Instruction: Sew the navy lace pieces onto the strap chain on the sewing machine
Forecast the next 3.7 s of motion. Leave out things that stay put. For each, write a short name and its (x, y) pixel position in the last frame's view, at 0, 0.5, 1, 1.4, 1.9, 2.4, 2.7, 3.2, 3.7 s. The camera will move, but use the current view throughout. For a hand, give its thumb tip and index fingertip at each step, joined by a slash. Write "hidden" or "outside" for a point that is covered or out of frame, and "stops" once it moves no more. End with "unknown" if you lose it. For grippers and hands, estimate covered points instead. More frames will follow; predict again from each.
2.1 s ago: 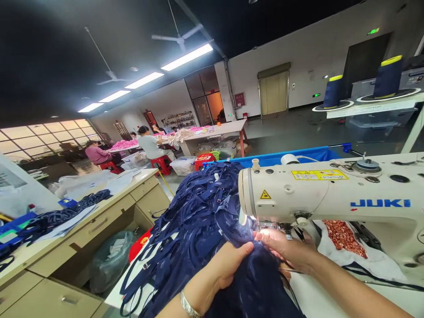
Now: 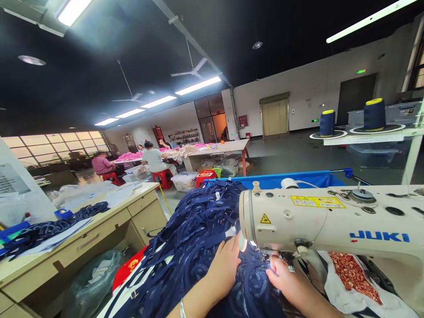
navy lace piece: (253, 281) (264, 298) (263, 297) (264, 300) (265, 301) stops
left hand: (233, 258)/(242, 238) (262, 274)/(267, 256) (254, 267)/(267, 261) (254, 267)/(266, 263) (255, 267)/(265, 265) (255, 267)/(265, 260) stops

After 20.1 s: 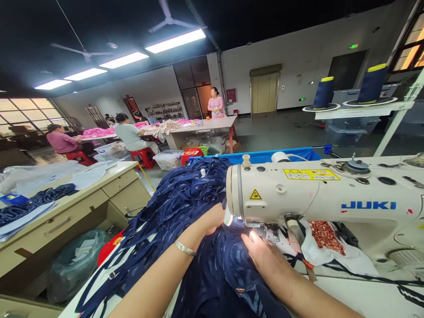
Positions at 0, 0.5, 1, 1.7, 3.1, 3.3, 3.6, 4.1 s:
navy lace piece: (237, 258) (240, 256) (242, 256) (248, 259) stops
right hand: (257, 246)/(243, 241) (259, 246)/(248, 242) (260, 244)/(247, 239) (263, 235)/(256, 235) (258, 233)/(258, 230) (260, 230)/(262, 232) (262, 230)/(264, 237) (260, 228)/(261, 235)

